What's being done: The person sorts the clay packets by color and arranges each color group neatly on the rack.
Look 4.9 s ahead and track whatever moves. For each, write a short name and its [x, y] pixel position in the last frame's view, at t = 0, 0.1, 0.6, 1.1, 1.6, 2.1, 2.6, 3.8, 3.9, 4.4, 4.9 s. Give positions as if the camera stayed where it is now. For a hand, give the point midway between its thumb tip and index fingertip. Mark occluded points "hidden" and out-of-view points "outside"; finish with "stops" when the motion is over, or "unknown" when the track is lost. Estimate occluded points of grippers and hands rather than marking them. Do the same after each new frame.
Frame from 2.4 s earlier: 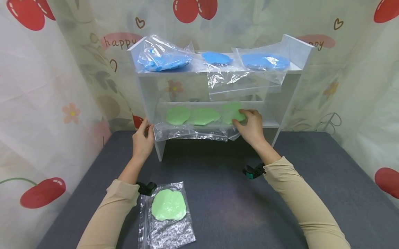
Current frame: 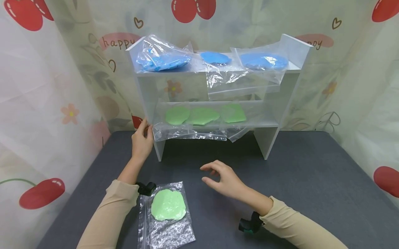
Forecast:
green clay in clear plastic bag: [168, 207] [168, 207] [168, 207] [168, 207] [167, 208] [169, 208] [179, 199] [197, 181] [197, 180] [207, 165] [221, 147]
right hand: [202, 173] [198, 178] [185, 190] [179, 193] [177, 197] [177, 197] [185, 189] [203, 173] [204, 172] [214, 159] [229, 144]

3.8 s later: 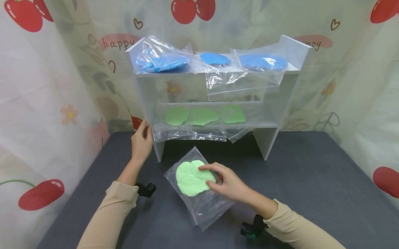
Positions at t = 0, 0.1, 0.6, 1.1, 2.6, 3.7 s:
green clay in clear plastic bag: [196, 182] [197, 180] [207, 166] [220, 148] [248, 119] [256, 114]
right hand: [203, 174] [204, 173] [214, 160] [229, 145] [255, 124] [259, 120]

